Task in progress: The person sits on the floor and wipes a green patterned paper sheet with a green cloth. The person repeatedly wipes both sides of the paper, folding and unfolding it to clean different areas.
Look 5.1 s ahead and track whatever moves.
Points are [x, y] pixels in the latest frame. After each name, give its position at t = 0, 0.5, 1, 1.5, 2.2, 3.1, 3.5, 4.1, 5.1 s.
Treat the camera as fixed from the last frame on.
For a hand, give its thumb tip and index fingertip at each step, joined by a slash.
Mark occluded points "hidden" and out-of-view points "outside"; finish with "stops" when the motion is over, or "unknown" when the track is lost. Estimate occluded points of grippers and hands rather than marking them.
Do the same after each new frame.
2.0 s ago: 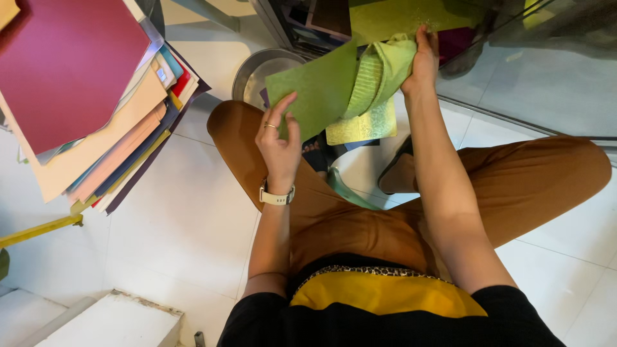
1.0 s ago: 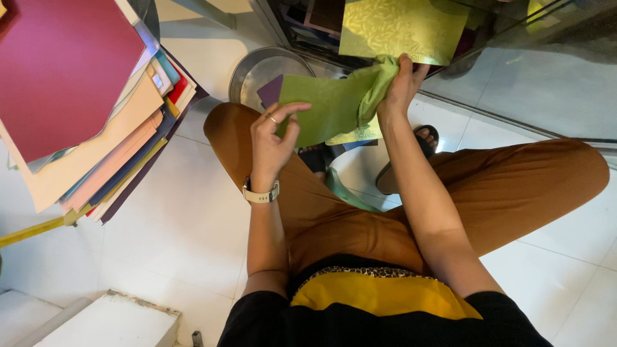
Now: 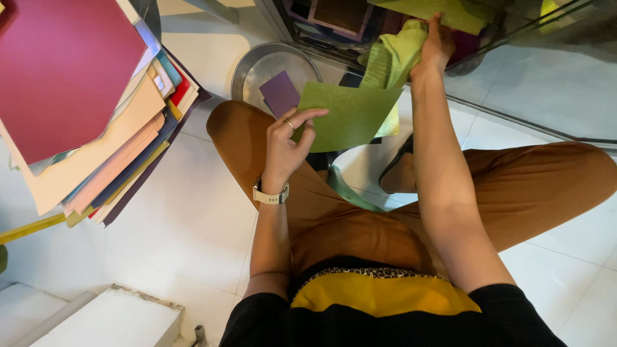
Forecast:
light green cloth: [393, 56] [399, 53] [421, 98] [408, 106] [419, 113] [408, 142] [421, 143] [424, 111] [394, 83]
olive green patterned paper sheet: [432, 10] [456, 8] stops
yellow-green patterned paper sheet: [347, 116] [351, 115] [336, 92] [362, 88] [376, 125] [370, 76] [394, 100] [386, 115] [378, 143]
green leaf-patterned paper sheet: [347, 116] [351, 115] [336, 92] [362, 88] [376, 125] [370, 76] [394, 100] [386, 115] [378, 143]
left hand: [310, 130]/[326, 119] [314, 131]/[333, 118] [307, 109]/[288, 83] [338, 119]/[324, 90] [364, 135]/[363, 98] [305, 104]/[303, 88] [336, 121]/[338, 108] [368, 127]/[363, 87] [375, 145]/[376, 102]
right hand: [440, 5]/[430, 16] outside/[426, 7] [421, 84]/[435, 61] [343, 140]/[333, 115] [377, 105]/[361, 83] [459, 121]/[475, 96] [430, 119]/[437, 101] [384, 131]/[387, 115] [398, 104]/[399, 75]

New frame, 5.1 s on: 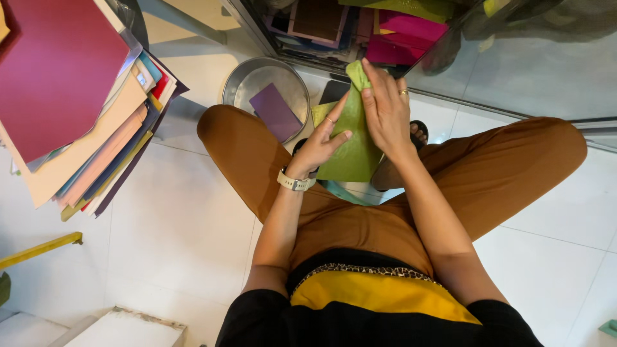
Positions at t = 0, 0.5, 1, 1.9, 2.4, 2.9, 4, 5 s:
light green cloth: [359, 75] [394, 90] [408, 139] [372, 130] [382, 125] [416, 123] [393, 91] [386, 130]
yellow-green patterned paper sheet: [355, 135] [361, 141] [351, 115] [356, 73] [370, 80] [364, 48] [325, 79] [337, 64]
green leaf-patterned paper sheet: [355, 135] [360, 141] [352, 115] [353, 73] [340, 88] [351, 97] [345, 92] [338, 73]
left hand: [353, 137]/[349, 96] [356, 149]/[370, 110] [338, 119]/[346, 79] [353, 103]/[349, 85] [329, 103]/[335, 94] [292, 86]/[291, 83] [322, 104]/[323, 84] [281, 94]/[283, 82]
right hand: [365, 94]/[362, 67] [412, 74]/[406, 87] [394, 123]/[399, 119] [355, 129]/[368, 101] [375, 105]/[385, 91] [415, 93]/[421, 84] [344, 102]/[333, 79] [406, 110]/[397, 74]

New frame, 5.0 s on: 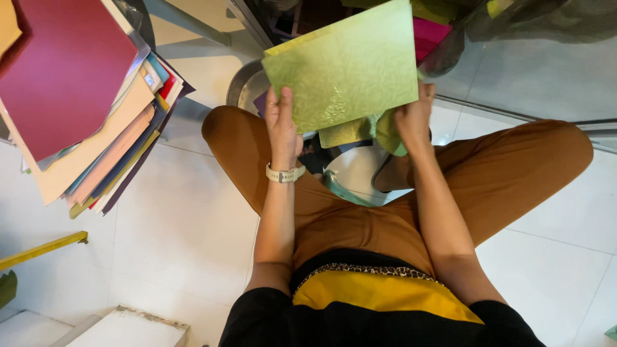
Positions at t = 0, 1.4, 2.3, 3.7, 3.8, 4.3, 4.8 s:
light green cloth: [390, 132] [367, 156] [352, 137] [384, 108] [385, 110] [372, 81] [376, 69]
yellow-green patterned paper sheet: [342, 66] [319, 97] [361, 51] [398, 6] stops
green leaf-patterned paper sheet: [342, 75] [313, 97] [269, 87] [307, 82] [303, 82] [292, 85] [320, 82]
left hand: [286, 96]/[288, 83] [300, 109]/[301, 97] [253, 116]/[247, 91] [270, 106]/[256, 90] [268, 107]/[252, 90] [258, 109]/[242, 94] [284, 106]/[271, 91]
right hand: [410, 112]/[401, 77] [355, 127]/[352, 117] [357, 86]/[357, 90] [384, 71]/[381, 59] [376, 67]/[372, 52] [359, 43]/[352, 21] [370, 53]/[375, 36]

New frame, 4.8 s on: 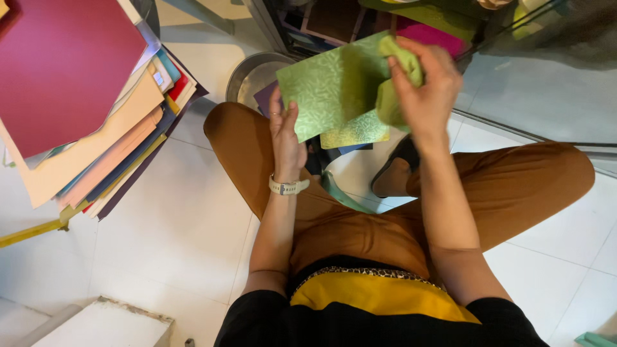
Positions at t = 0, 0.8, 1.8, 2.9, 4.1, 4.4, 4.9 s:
light green cloth: [397, 82] [382, 105] [400, 109] [365, 131] [448, 87] [402, 106] [426, 123]
green leaf-patterned paper sheet: [334, 87] [356, 75] [362, 110] [340, 90] [349, 109] [359, 139] [366, 129]
left hand: [294, 109]/[281, 91] [317, 106]/[342, 90] [335, 116]/[355, 103] [311, 95]/[334, 93] [334, 126]/[323, 99] [364, 144]/[349, 107] [344, 145]/[334, 105]
right hand: [393, 64]/[400, 47] [331, 136]/[324, 108] [362, 116]/[362, 79] [337, 177]/[317, 172] [464, 88]/[478, 61] [355, 120]/[345, 102] [457, 73]/[441, 67]

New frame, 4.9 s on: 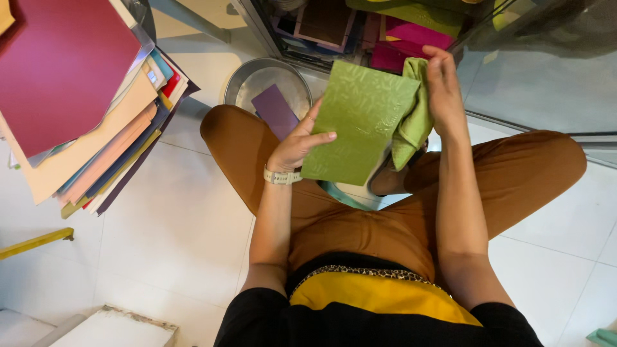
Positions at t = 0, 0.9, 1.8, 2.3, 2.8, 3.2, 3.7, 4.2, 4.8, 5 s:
light green cloth: [413, 114] [368, 148] [364, 96] [382, 87] [389, 105] [367, 68] [425, 127] [349, 152] [363, 108] [374, 89]
green leaf-patterned paper sheet: [357, 123] [332, 99] [345, 77] [352, 125] [343, 135] [362, 145] [331, 117] [370, 83] [381, 21] [399, 15]
left hand: [335, 140]/[324, 102] [309, 97]/[308, 66] [292, 106]/[309, 81] [308, 105]/[345, 80] [326, 115]/[349, 108] [354, 141]/[353, 100] [302, 113]/[309, 91] [348, 109]/[350, 84] [362, 85]/[392, 44] [365, 65]/[394, 23]
right hand: [439, 63]/[425, 59] [358, 153]/[345, 134] [318, 142]/[306, 119] [356, 113]/[356, 91] [332, 131]/[324, 113] [372, 75]/[373, 50] [382, 121]/[384, 86] [360, 114]/[353, 124] [378, 36]/[380, 55] [396, 17]/[386, 23]

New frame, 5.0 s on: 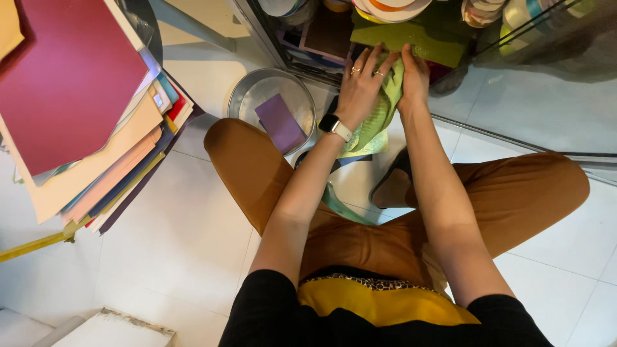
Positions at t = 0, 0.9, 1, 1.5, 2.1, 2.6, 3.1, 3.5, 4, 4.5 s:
light green cloth: [382, 108] [394, 103] [394, 107] [375, 130] [372, 135] [374, 136] [376, 136] [375, 136] [396, 118] [402, 114]
green leaf-patterned paper sheet: [410, 37] [432, 27] stops
small shiny yellow-green paper sheet: [369, 145] [369, 145] [369, 145] [369, 145] [369, 145] [369, 145] [338, 61] [354, 87] hidden hidden
left hand: [373, 83]/[404, 44] [385, 60]/[417, 16] [382, 71]/[418, 24] [345, 141]/[338, 116] [347, 144]/[328, 120] [349, 131]/[318, 119] [352, 139]/[327, 117] [341, 121]/[340, 124] [352, 127]/[354, 100] [353, 130]/[358, 98]
right hand: [407, 38]/[397, 43] [404, 39]/[409, 28] [402, 44]/[405, 38] [375, 101]/[379, 94] [362, 156]/[344, 134] [365, 158]/[349, 133] [365, 158]/[350, 135] [358, 148]/[351, 130] [361, 132]/[363, 103] [367, 145]/[354, 115]

